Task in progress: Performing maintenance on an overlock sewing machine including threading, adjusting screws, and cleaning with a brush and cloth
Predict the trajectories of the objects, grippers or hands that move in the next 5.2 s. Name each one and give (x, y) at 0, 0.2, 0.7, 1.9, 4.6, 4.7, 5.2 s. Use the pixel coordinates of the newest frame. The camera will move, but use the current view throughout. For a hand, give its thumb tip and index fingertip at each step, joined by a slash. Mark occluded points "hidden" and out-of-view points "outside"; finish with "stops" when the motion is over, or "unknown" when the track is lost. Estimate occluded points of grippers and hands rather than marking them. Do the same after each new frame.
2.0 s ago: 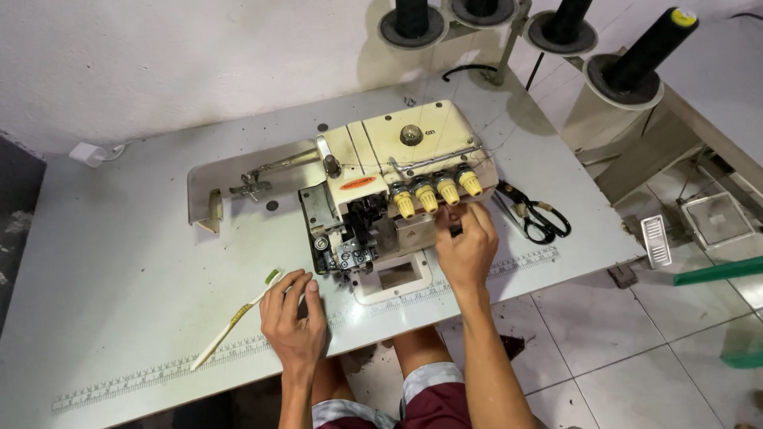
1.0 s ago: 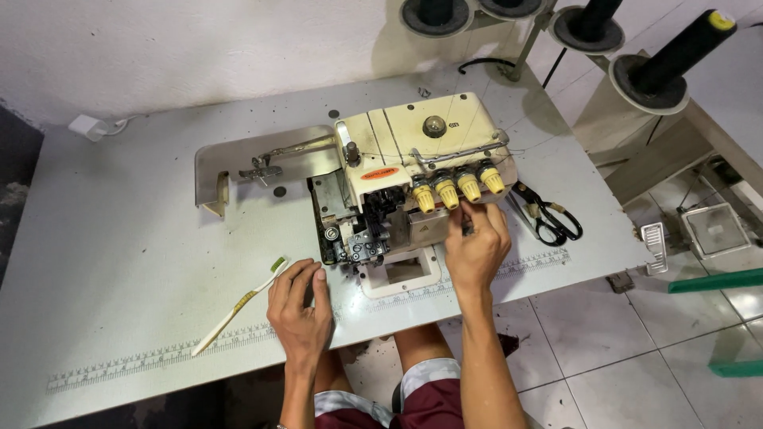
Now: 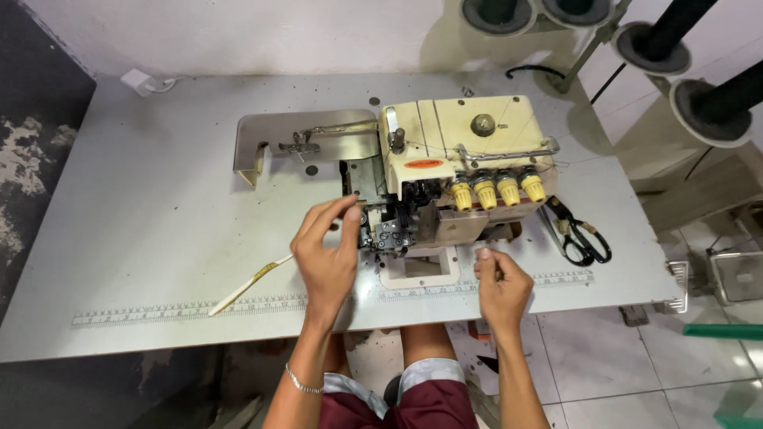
white and green toothbrush: (256, 279) (256, 279) (256, 279) (256, 279) (229, 328) (261, 314) (376, 294)
metal swing-out cloth plate: (292, 143) (292, 143) (307, 140) (357, 206) stops
left hand: (356, 209)/(356, 198) (387, 186)/(383, 178) (309, 153)/(275, 119) (324, 203)/(320, 188) (235, 347)/(247, 316) (247, 344)/(248, 317) (295, 279)/(301, 265)
right hand: (487, 251)/(478, 253) (483, 253)/(475, 258) (481, 254)/(472, 261) (480, 254)/(471, 259) (315, 283)/(315, 279) (301, 294)/(301, 289) (391, 315)/(384, 304)

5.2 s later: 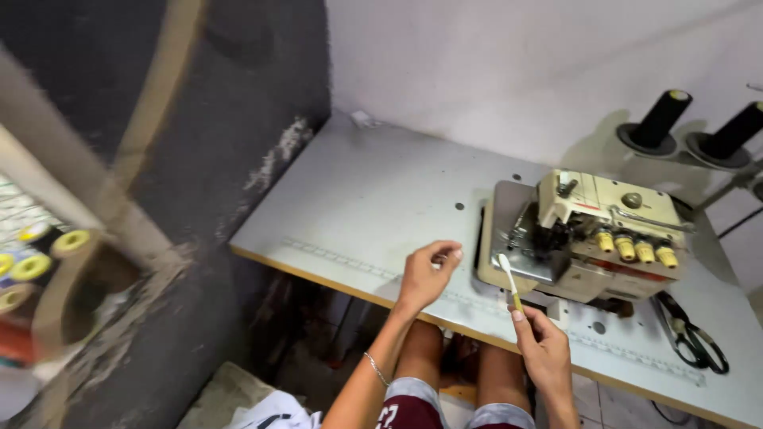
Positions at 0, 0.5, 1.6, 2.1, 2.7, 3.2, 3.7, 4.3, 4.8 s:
white and green toothbrush: (513, 290) (554, 261) (557, 255) (536, 253) (538, 246) (529, 281) (566, 281) (521, 247) (560, 284)
left hand: (460, 254)/(463, 249) (528, 216)/(520, 220) (521, 211)/(515, 221) (523, 214)/(518, 220) (522, 212)/(509, 228) (524, 213)/(510, 227) (524, 239)/(532, 227) (601, 176)/(589, 184) (571, 177)/(568, 171)
right hand: (517, 313)/(508, 308) (562, 287)/(562, 282) (561, 275)/(564, 270) (546, 278)/(542, 281) (549, 268)/(545, 273) (543, 297)/(537, 300) (557, 296)/(559, 290) (534, 263)/(531, 256) (559, 297)/(561, 280)

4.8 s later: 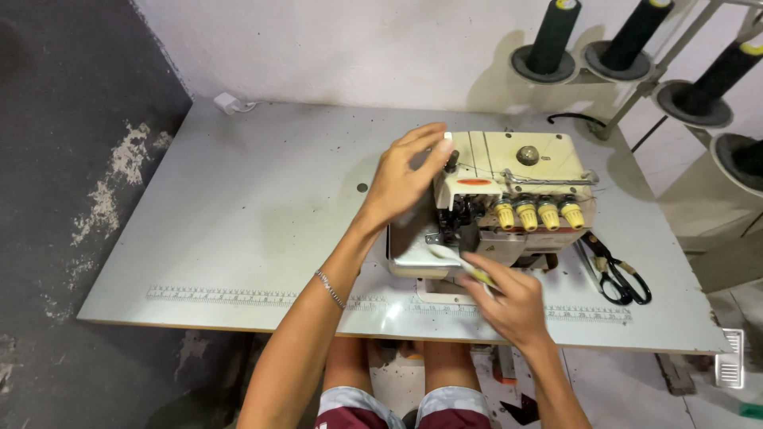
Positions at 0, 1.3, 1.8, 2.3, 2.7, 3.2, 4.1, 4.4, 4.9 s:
white and green toothbrush: (467, 267) (582, 248) (593, 271) stops
white cloth: outside outside (319, 384) (395, 293) (392, 282) (393, 263) (412, 284) stops
left hand: (447, 146)/(449, 135) (236, 330)/(221, 304) (301, 377)/(312, 369) (341, 230)/(343, 255) (374, 196)/(384, 187) (376, 224)/(380, 184) (405, 221)/(405, 206) (403, 226)/(404, 211) (400, 226)/(400, 212)
right hand: (471, 277)/(470, 258) (584, 269)/(588, 257) (516, 298)/(510, 288) (444, 330)/(460, 348) (438, 334)/(438, 328) (388, 309)/(394, 283) (650, 321)/(687, 351) (634, 332)/(645, 343) (631, 332)/(640, 340)

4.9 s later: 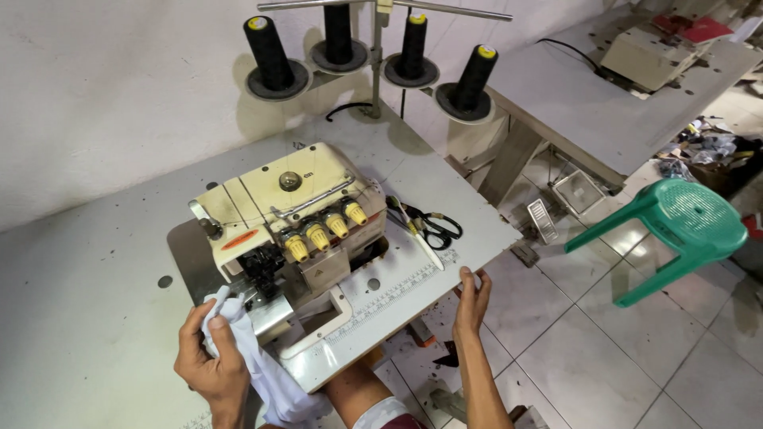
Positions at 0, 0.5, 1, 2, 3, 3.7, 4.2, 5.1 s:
white cloth: (260, 361) (261, 381) outside (83, 384) hidden hidden hidden hidden
black power cord with plug: hidden hidden hidden hidden (447, 196) (447, 196) (448, 188) (456, 160)
left hand: (214, 319)/(208, 304) (197, 337)/(191, 322) outside (186, 400)/(155, 386) (530, 180)/(521, 175) (501, 160)/(478, 167) (481, 201)/(467, 207) (486, 164)/(493, 170)
right hand: (466, 272)/(478, 269) (471, 288)/(466, 291) outside (392, 391)/(379, 381) (496, 179)/(492, 184) (431, 214)/(420, 216) (456, 174)/(463, 183) (477, 172)/(473, 183)

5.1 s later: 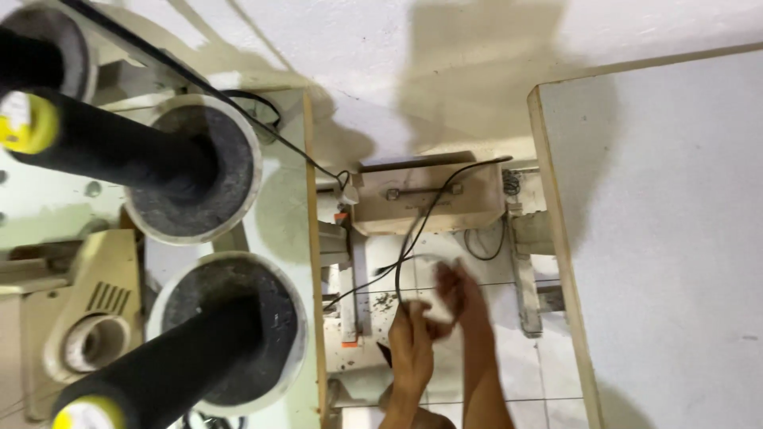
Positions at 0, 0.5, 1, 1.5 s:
black power cord with plug: (423, 226) (464, 227) (462, 235) (441, 252)
white socket on black cable: (349, 193) (349, 193) (345, 195) (406, 228)
left hand: (412, 301)/(427, 308) (384, 268)/(345, 266) (356, 202)/(338, 179) (419, 217)/(420, 219)
right hand: (457, 253)/(438, 267) (498, 254)/(491, 255) (465, 264)/(462, 260) (442, 257)/(438, 253)

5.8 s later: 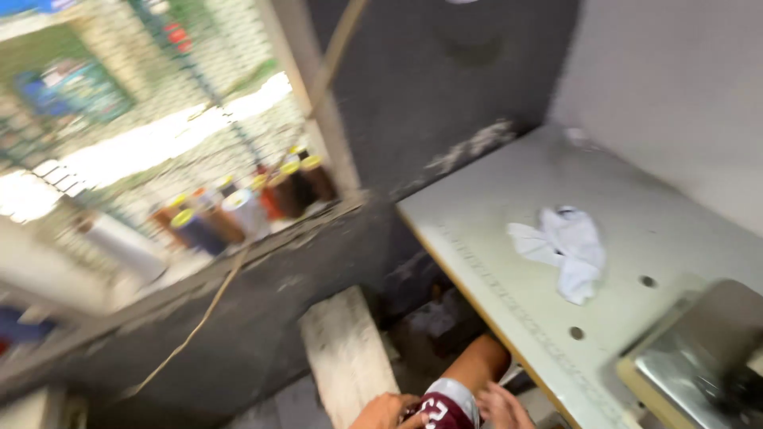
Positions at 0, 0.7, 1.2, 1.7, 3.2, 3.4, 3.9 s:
left hand: (426, 418)/(422, 408) outside outside outside unknown
right hand: (469, 388)/(464, 378) (473, 311)/(468, 271) unknown

